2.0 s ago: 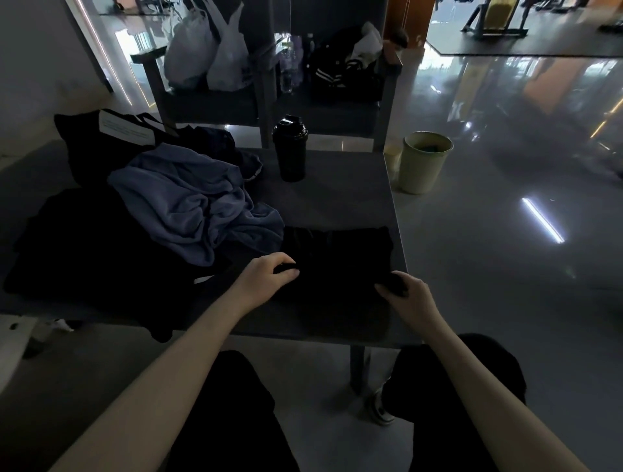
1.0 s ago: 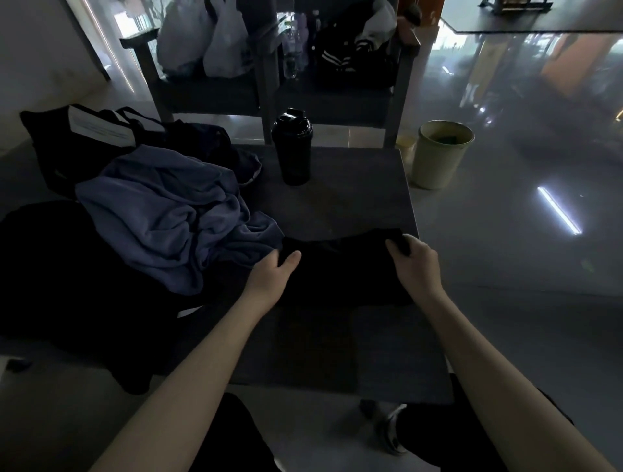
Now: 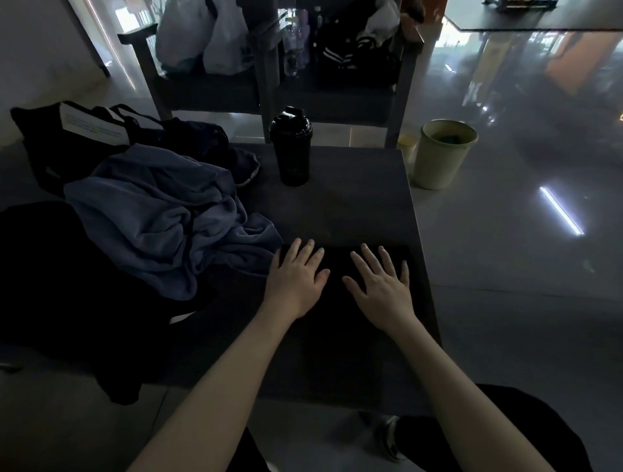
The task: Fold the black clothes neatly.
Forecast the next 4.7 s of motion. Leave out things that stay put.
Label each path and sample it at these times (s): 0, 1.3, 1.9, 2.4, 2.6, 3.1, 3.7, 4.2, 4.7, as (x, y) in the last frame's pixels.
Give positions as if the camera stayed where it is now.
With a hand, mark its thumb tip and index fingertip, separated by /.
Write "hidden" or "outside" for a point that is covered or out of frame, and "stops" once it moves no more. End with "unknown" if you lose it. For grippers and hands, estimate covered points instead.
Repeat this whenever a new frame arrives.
plain black garment: (346, 278) (356, 235) (363, 195) (360, 185) stops
black shirt with white stripes: (78, 297) (78, 297) (78, 297) (78, 297) (78, 297) (72, 302) (11, 319) (89, 247) (213, 274)
left hand: (326, 266)/(321, 243) (303, 263)/(303, 241) (299, 274)/(291, 247) (298, 274)/(290, 246) (264, 275)/(264, 254) (71, 273)/(42, 272) outside/(24, 226) (61, 267)/(61, 258) (140, 212)/(148, 201)
right hand: (345, 276)/(353, 248) (341, 273)/(352, 246) (342, 230)/(355, 204) (333, 243)/(338, 217) (302, 259)/(300, 235) (136, 277)/(134, 243) outside/(20, 207) (94, 121)/(83, 119) (279, 201)/(299, 188)

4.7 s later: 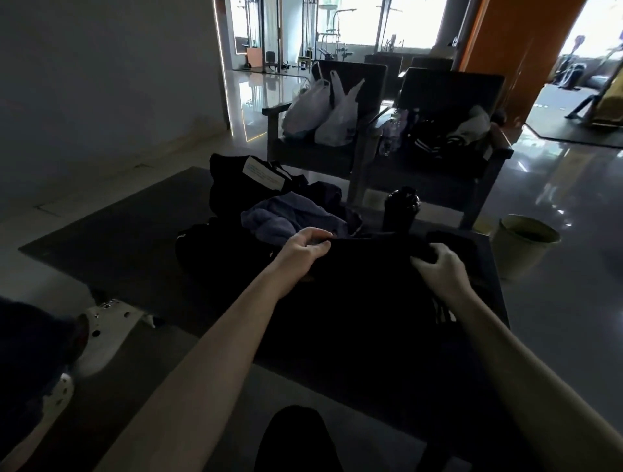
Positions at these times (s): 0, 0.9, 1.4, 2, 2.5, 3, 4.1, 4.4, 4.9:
black shirt with white stripes: (355, 297) (402, 332) (422, 331) (426, 331) (415, 328) (404, 310) (387, 307) (389, 316) (408, 321)
left hand: (329, 242)/(335, 236) (431, 319)/(443, 266) (444, 318)/(440, 313) (406, 316)/(400, 311) (410, 285)/(390, 291) (370, 230)/(364, 232) (347, 224)/(336, 210) (355, 275)/(342, 272) (367, 312)/(369, 316)
right hand: (412, 256)/(424, 251) (447, 291)/(443, 292) (498, 292)/(496, 283) (522, 307)/(525, 299) (524, 318)/(517, 312) (512, 290)/(514, 289) (474, 256)/(482, 258) (452, 298)/(471, 291) (481, 293)/(484, 288)

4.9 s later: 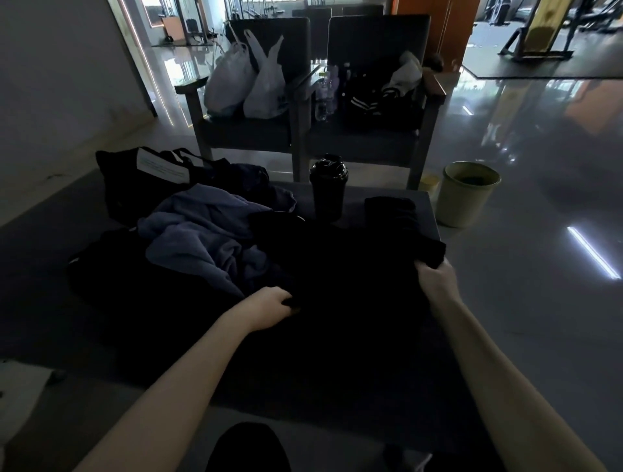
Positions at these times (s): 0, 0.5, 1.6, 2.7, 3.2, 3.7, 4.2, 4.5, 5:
black shirt with white stripes: (346, 307) (354, 321) (340, 322) (316, 306) (322, 305) (315, 299) (323, 304) (319, 314) (329, 318)
left hand: (297, 308)/(301, 312) (310, 301)/(309, 302) (287, 241)/(285, 241) (245, 238)/(255, 241) (249, 257)/(241, 267) (243, 251)/(231, 265) (219, 253)/(209, 253) (257, 282)/(251, 286) (278, 308)/(276, 322)
right hand: (415, 261)/(420, 254) (423, 309)/(429, 296) (426, 304)/(447, 276) (310, 228)/(310, 230) (301, 211)/(305, 198) (294, 199)/(292, 201) (276, 239)/(284, 224) (297, 272)/(305, 252) (358, 340)/(369, 311)

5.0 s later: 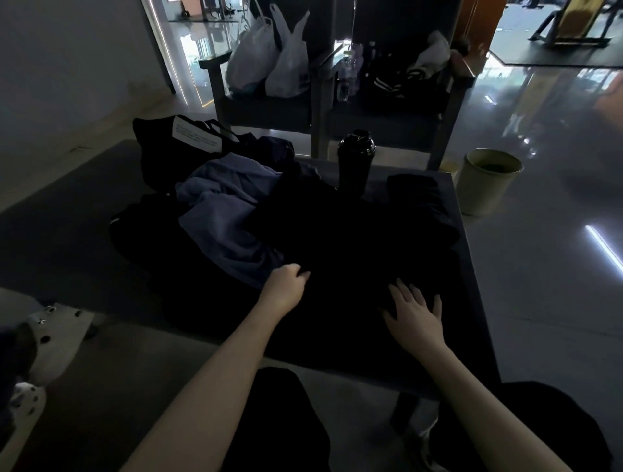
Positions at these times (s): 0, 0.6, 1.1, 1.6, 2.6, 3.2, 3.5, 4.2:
black shirt with white stripes: (355, 282) (362, 287) (357, 285) (352, 283) (346, 284) (330, 289) (329, 288) (333, 292)
left hand: (308, 271)/(304, 284) (303, 312)/(296, 305) (306, 267)/(293, 272) (257, 232)/(258, 252) (265, 239)/(264, 242) (244, 231)/(249, 206) (240, 237)/(241, 218) (222, 298)/(219, 294)
right hand: (381, 304)/(392, 279) (398, 308)/(410, 284) (395, 307)/(409, 284) (375, 308)/(377, 283) (289, 250)/(287, 248) (258, 218)/(252, 223) (256, 228)/(263, 237) (270, 263)/(283, 237)

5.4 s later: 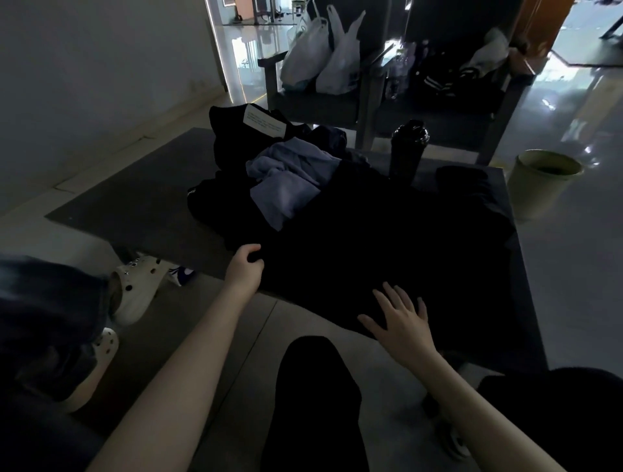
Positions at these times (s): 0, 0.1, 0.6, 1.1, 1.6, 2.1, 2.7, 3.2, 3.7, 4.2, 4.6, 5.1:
black shirt with white stripes: (385, 268) (382, 268) (383, 265) (394, 264) (398, 252) (395, 250) (403, 238) (407, 240) (386, 269) (397, 274) (393, 262) (385, 264)
left hand: (259, 259)/(259, 245) (256, 259)/(262, 250) (245, 265)/(263, 254) (273, 279)/(274, 244) (270, 232)/(272, 231) (300, 202)/(296, 215) (334, 171)/(329, 183) (344, 189)/(336, 201) (304, 228)/(294, 234) (325, 227)/(315, 227) (329, 180)/(324, 185) (333, 192)/(329, 196)
right hand: (367, 317)/(374, 288) (360, 339)/(376, 301) (444, 342)/(436, 330) (513, 336)/(504, 313) (506, 305)/(518, 306) (493, 279)/(507, 271) (507, 253)/(513, 255) (508, 262)/(508, 256) (521, 280)/(521, 280) (509, 262)/(519, 263) (518, 260)/(523, 266) (508, 263)/(529, 272)

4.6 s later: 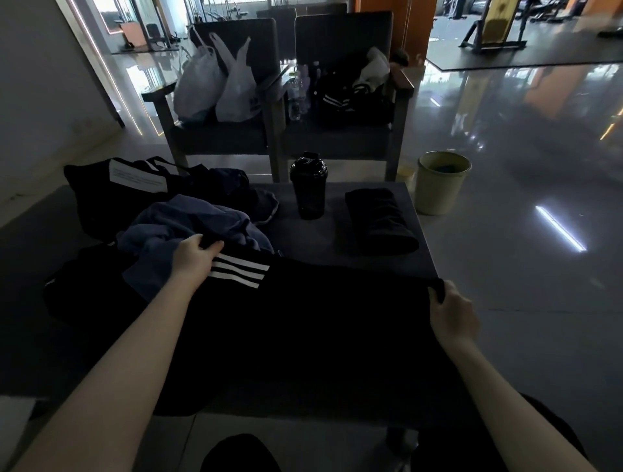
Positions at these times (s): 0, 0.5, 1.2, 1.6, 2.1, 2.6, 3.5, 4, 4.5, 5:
black shirt with white stripes: (311, 321) (306, 322) (302, 321) (302, 326) (304, 334) (303, 324) (312, 347) (304, 356) (319, 345) (321, 344)
left hand: (221, 241)/(217, 247) (232, 251)/(229, 254) (205, 260)/(193, 255) (224, 281)/(201, 283) (219, 283)/(221, 271) (221, 306)/(216, 297) (196, 395)/(183, 390) (170, 389)/(164, 380) (166, 385)/(178, 334) (180, 369)/(205, 326)
right hand: (433, 288)/(439, 291) (426, 291)/(447, 295) (428, 276)/(434, 280) (419, 306)/(441, 286) (250, 274)/(250, 246) (228, 253)/(229, 251) (233, 346)/(240, 317) (231, 421)/(245, 374) (265, 375)/(258, 355) (257, 357)/(255, 357)

